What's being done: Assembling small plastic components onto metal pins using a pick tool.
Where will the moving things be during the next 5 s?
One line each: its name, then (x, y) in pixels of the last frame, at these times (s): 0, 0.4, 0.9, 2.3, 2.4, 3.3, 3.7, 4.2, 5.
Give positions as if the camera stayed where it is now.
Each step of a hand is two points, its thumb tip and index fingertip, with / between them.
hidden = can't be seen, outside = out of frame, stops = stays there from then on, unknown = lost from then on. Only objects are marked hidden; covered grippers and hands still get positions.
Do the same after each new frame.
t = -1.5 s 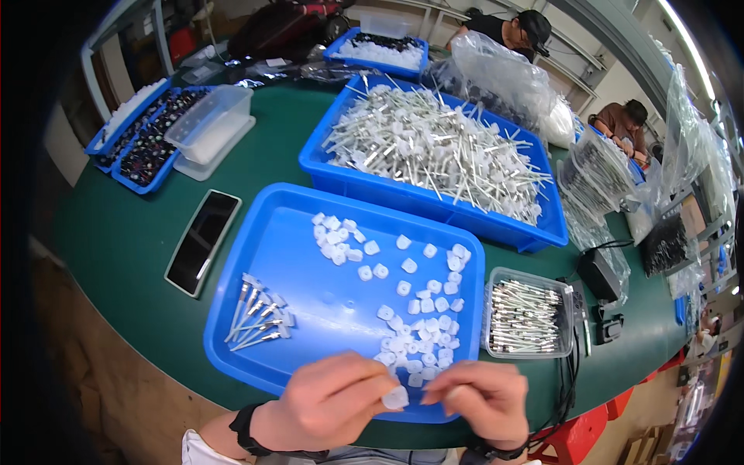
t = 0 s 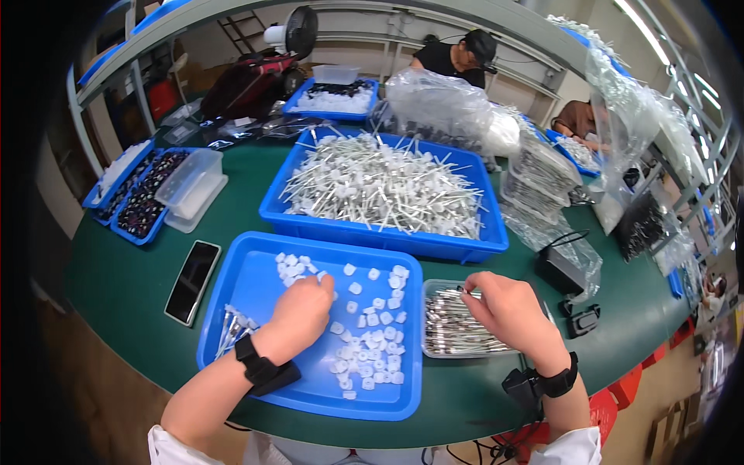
translucent square plastic cap: hidden (329, 354) (318, 359) (324, 357) (327, 360) (338, 368) stops
white pin with metal tip: hidden (423, 411) (416, 408) (384, 399) (385, 402) (378, 412) (352, 392) (350, 392) (373, 411)
left hand: (317, 305)/(322, 293) (331, 359)/(349, 342) (331, 369)/(348, 351) (329, 382)/(342, 369) (325, 385)/(344, 367) (325, 388)/(341, 373) (325, 390)/(339, 374) (326, 390)/(334, 374) (328, 389)/(341, 372)
right hand: (468, 300)/(475, 294) (400, 389)/(377, 380) (380, 399)/(378, 393) (358, 400)/(364, 386) (359, 400)/(364, 388) (355, 401)/(356, 390) (355, 399)/(361, 390) stops

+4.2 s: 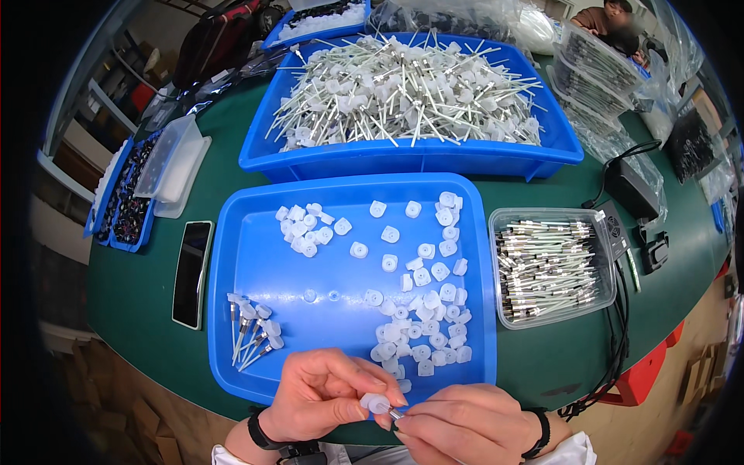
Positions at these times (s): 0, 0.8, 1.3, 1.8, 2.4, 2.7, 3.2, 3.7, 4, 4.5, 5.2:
translucent square plastic cap: (375, 403) (381, 398) (381, 394) (382, 389) (380, 394) (390, 402) (390, 383) (397, 405) (406, 407) (398, 407) (401, 415)
white pin with metal tip: (398, 416) (434, 440) (432, 437) (430, 434) (431, 435) (433, 437) (414, 388) (416, 408) (420, 413) (416, 410) (416, 416)
left hand: (364, 408)/(372, 387) (368, 404)/(382, 378) (369, 398)/(386, 373) (367, 392)/(387, 366) (378, 398)/(387, 375) (390, 410)/(397, 382) (389, 392)/(391, 363) (395, 413)/(398, 388) (407, 420)/(409, 392) (398, 418)/(399, 391) (402, 426)/(405, 397)
right hand: (404, 414)/(409, 416) (412, 412)/(412, 412) (409, 408)/(408, 403) (405, 409)/(406, 403) (407, 415)/(407, 405) (406, 415)/(405, 405) (421, 405)/(423, 373) (420, 407)/(422, 399) (425, 415)/(421, 403) (423, 410)/(423, 401) (421, 415)/(419, 409)

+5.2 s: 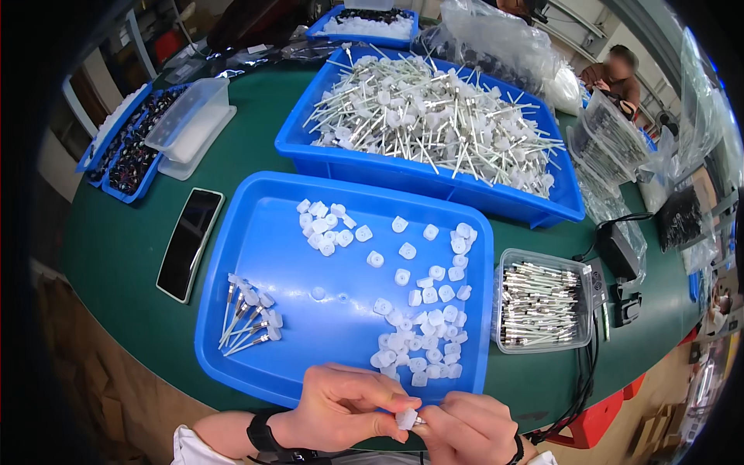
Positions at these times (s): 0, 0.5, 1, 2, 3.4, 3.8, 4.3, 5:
translucent square plastic cap: (382, 306) (382, 306) (382, 306) (382, 306) (380, 309) (379, 291) (377, 378) (388, 389)
white pin with metal tip: hidden hidden hidden hidden hidden hidden (537, 410) (486, 369)
left hand: (402, 430)/(412, 402) (398, 410)/(403, 394) (397, 414)/(409, 400) (397, 414)/(410, 407) (361, 331)/(368, 313) (373, 301)/(383, 283) (371, 376)/(394, 360) (381, 386)/(406, 371)
right hand: (424, 420)/(428, 413) (425, 401)/(433, 377) (414, 414)/(423, 406) (413, 424)/(422, 410) (525, 312)/(522, 303) (527, 293)/(530, 282) (518, 415)/(476, 389) (464, 376)/(451, 361)

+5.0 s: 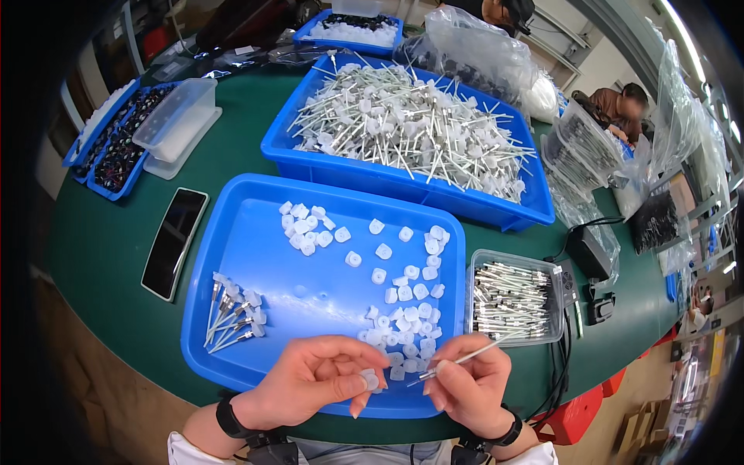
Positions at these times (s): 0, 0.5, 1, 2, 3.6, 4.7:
white pin with metal tip: (460, 359) (457, 384) (435, 421) (392, 405) stops
left hand: (362, 377)/(385, 363) (364, 386)/(383, 362) (358, 393)/(376, 369) (357, 395)/(365, 375) stops
right hand: (440, 366)/(427, 353) (421, 388)/(420, 379) (392, 418)/(404, 418) (389, 413)/(409, 412) (386, 414)/(410, 411) (386, 417)/(400, 410)

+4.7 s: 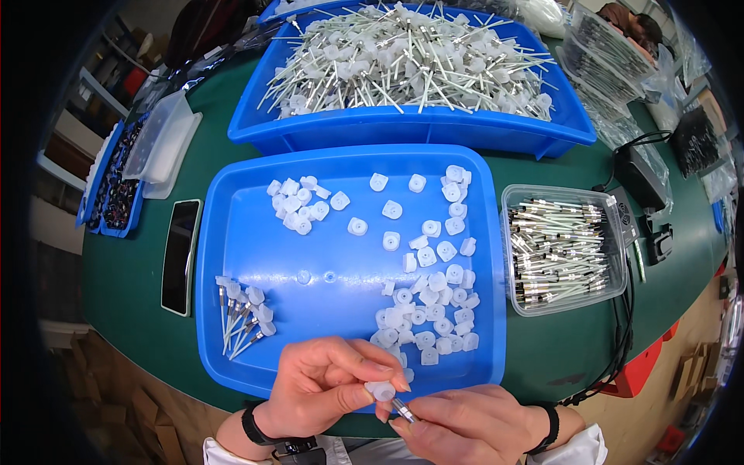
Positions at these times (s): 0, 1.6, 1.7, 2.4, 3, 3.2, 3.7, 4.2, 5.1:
translucent square plastic cap: (380, 391) (381, 367) (383, 367) (395, 398) (405, 419) (403, 415) (415, 404) (417, 424) hidden
white pin with metal tip: (406, 413) (435, 391) (437, 391) (417, 406) (421, 421) (420, 416) hidden hidden hidden
left hand: (369, 393)/(379, 373) (381, 369)/(381, 348) (381, 369)/(382, 347) (391, 404)/(400, 382) (401, 428)/(415, 396) (399, 424)/(411, 388) (402, 406)/(399, 392) (411, 416)/(409, 408) (242, 319)/(226, 308)
right hand: (407, 421)/(416, 419) (426, 413)/(434, 361) (426, 414)/(435, 360) (420, 409)/(425, 402) (424, 424)/(425, 418) (413, 420)/(416, 410) (424, 422)/(429, 397) (431, 425)/(429, 410) (547, 262)/(543, 252)

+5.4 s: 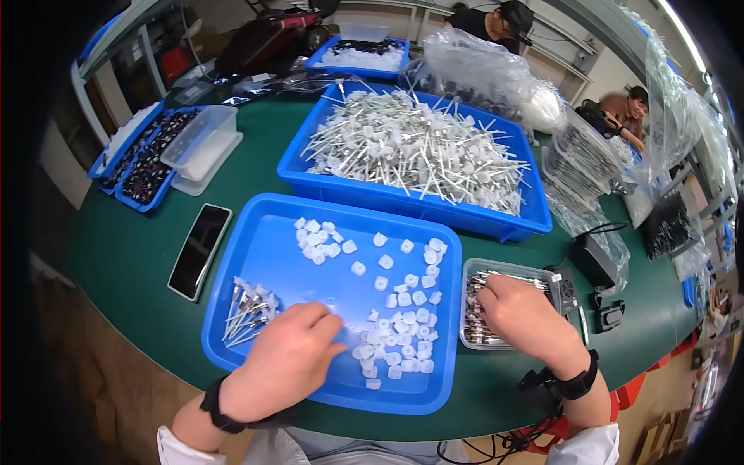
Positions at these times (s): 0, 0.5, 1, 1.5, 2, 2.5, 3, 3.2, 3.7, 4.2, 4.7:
translucent square plastic cap: (373, 315) (362, 321) (348, 328) (350, 351) (357, 369) (357, 372) (358, 370) stops
white pin with metal tip: hidden hidden (507, 295) (428, 427) (427, 398) (421, 405) (405, 416) (406, 418) (399, 416) stops
left hand: (333, 348)/(334, 327) (371, 321)/(372, 310) (344, 320)/(350, 314) (342, 350)/(365, 335) (351, 368)/(370, 355) (346, 377)/(366, 361) (342, 375)/(365, 357) (343, 373)/(366, 358) (343, 372)/(363, 353) (346, 372)/(365, 358) (350, 371)/(366, 352)
right hand: (487, 312)/(490, 305) (487, 312)/(490, 307) (504, 309)/(504, 289) (429, 431)/(392, 413) (391, 397)/(397, 385) (379, 404)/(392, 382) (377, 400)/(383, 393) (380, 396)/(385, 391) (376, 391)/(382, 386) (376, 389)/(383, 384) (379, 384)/(387, 382)

